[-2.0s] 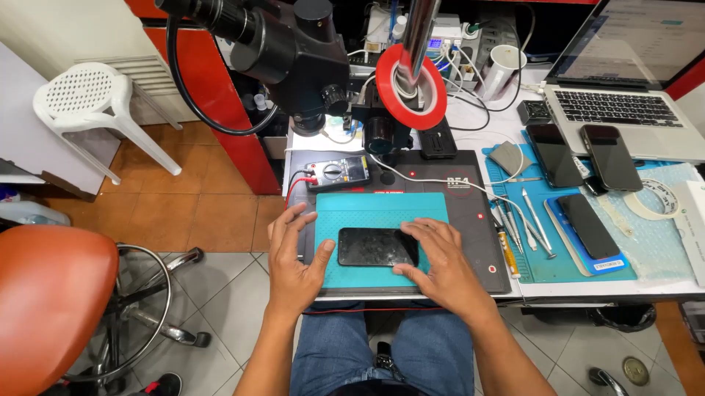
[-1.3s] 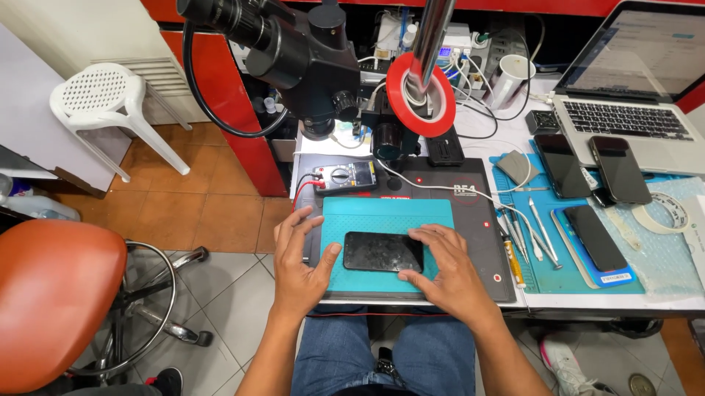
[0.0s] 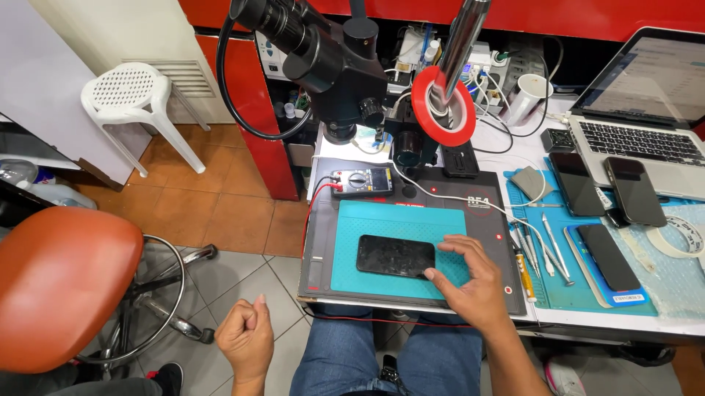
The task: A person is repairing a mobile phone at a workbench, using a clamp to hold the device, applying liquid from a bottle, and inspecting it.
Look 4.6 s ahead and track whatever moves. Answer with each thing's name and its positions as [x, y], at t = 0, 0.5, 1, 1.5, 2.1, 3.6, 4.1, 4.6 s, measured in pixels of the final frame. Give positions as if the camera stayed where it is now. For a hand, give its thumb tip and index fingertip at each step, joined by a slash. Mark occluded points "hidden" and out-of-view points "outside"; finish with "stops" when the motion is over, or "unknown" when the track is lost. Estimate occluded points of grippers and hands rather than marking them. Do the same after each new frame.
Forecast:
left hand: [258, 299]/[248, 334] [282, 309]/[264, 337] [318, 299]/[304, 298] [410, 282]/[402, 237] [409, 281]/[397, 238] [394, 279]/[397, 239] [411, 283]/[402, 241] [408, 284]/[399, 240]
right hand: [428, 271]/[438, 248] [414, 280]/[420, 242] [414, 283]/[421, 248] [415, 285]/[423, 247] [428, 284]/[428, 242] [424, 282]/[428, 243] [421, 284]/[430, 239] [565, 254]/[572, 246]

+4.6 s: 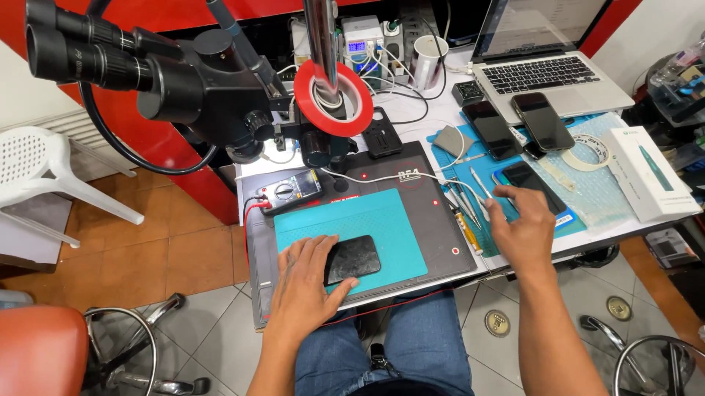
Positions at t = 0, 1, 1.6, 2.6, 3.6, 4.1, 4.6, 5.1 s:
grey metal phone clamp with black knobs: hidden hidden hidden hidden hidden hidden [545, 248] [404, 205]
thin metal pry blade tool: hidden hidden [452, 215] [434, 235] [434, 232] [438, 226] stops
left hand: [356, 279]/[336, 239] [353, 280]/[337, 238] [354, 278]/[335, 237] [286, 224]/[259, 184] [287, 218]/[255, 177] [359, 270]/[333, 226] [364, 284]/[338, 230] [355, 284]/[336, 247]
right hand: [491, 202]/[496, 192] [463, 169]/[454, 157] [441, 211]/[443, 200] [424, 226]/[419, 216] [420, 227]/[421, 216] [481, 240]/[489, 235] [595, 353]/[583, 242] [440, 223]/[461, 197]

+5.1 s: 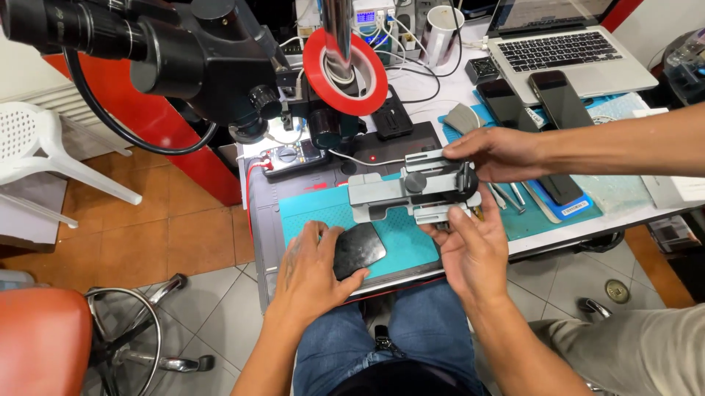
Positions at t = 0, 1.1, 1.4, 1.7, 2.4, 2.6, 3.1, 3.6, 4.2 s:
black phone with cracked screen: [352, 251] [367, 246] [383, 244] [421, 232] [454, 222] [439, 224] [395, 231] [374, 240] [366, 240]
grey metal phone clamp with black knobs: [414, 191] [367, 210] [368, 208] [368, 208] [364, 226] stops
left hand: [361, 273]/[341, 234] [378, 272]/[360, 216] [398, 275]/[380, 213] [440, 263]/[422, 193] [362, 230]/[350, 219] [360, 230]/[349, 221] [362, 231]/[349, 222] [364, 233]/[351, 221] [355, 238]/[341, 205]
right hand: [453, 211]/[474, 184] [396, 257]/[395, 223] [440, 247]/[430, 227] [461, 235]/[454, 215] [500, 230]/[495, 216] [479, 229]/[474, 215] [428, 231]/[427, 210] [418, 232]/[414, 217] [419, 245]/[409, 212]

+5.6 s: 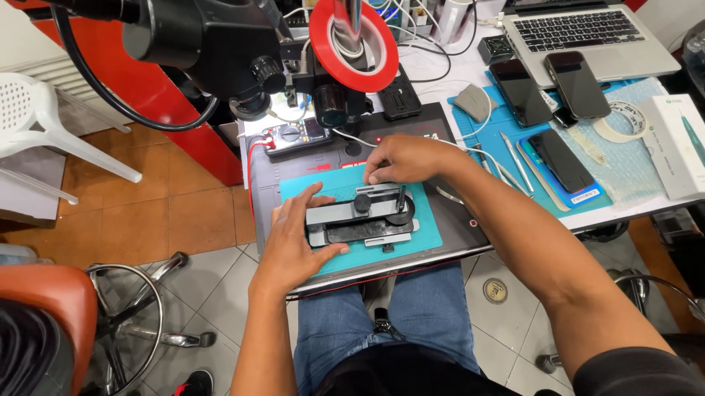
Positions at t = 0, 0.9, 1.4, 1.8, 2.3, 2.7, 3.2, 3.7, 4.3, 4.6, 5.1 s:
right hand: [370, 180]/[366, 184] [374, 182]/[372, 170] [365, 187]/[368, 170] [374, 184]/[369, 173] [371, 187]/[370, 173] [368, 185]/[368, 170] [365, 186]/[366, 169] [361, 189]/[366, 168] [375, 183]/[370, 168] [365, 183]/[368, 166] [368, 188]/[372, 183]

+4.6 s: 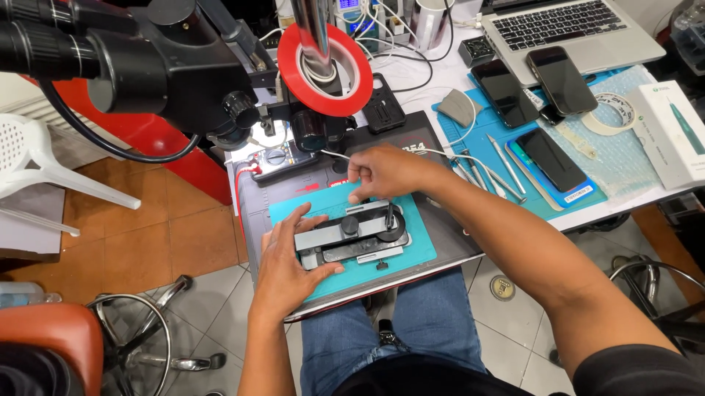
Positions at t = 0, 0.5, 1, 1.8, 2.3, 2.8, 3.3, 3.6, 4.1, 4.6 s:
left hand: [344, 271]/[309, 205] [345, 270]/[310, 207] [343, 270]/[309, 207] [346, 270]/[310, 206] [346, 271]/[310, 207] [349, 246]/[339, 206] [357, 230]/[350, 202] [360, 229]/[346, 199] [358, 229]/[338, 210] [337, 226]/[338, 204]
right hand: [353, 200]/[355, 182] [357, 204]/[360, 199] [360, 200]/[362, 200] [388, 223]/[382, 216] [385, 232]/[389, 213] [385, 234]/[390, 213] [384, 235]/[389, 212] [384, 237]/[389, 212] [389, 236]/[395, 203] [392, 235]/[395, 203]

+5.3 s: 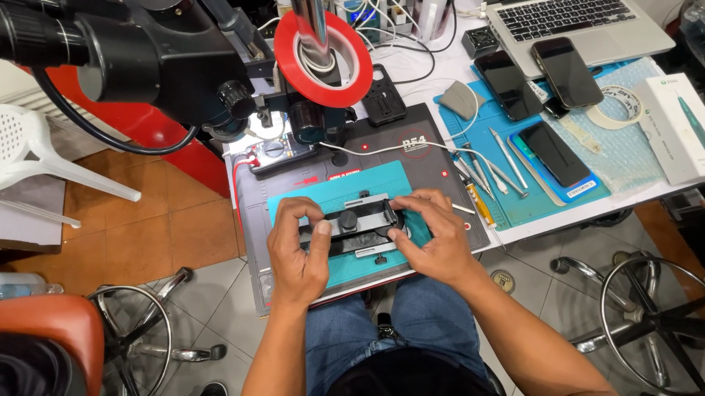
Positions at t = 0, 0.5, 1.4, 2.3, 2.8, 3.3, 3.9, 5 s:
left hand: [321, 220]/[323, 215] [326, 221]/[333, 199] [330, 222]/[328, 207] [350, 226]/[347, 209] [360, 226]/[344, 198] [363, 226]/[340, 204] [376, 233]/[352, 197] [364, 224]/[343, 208]
right hand: [392, 229]/[395, 201] [392, 229]/[395, 201] [390, 230]/[396, 202] [388, 229]/[394, 206] [386, 229]/[392, 209] [385, 232]/[393, 212] [383, 231]/[392, 212] [380, 257]/[391, 207]

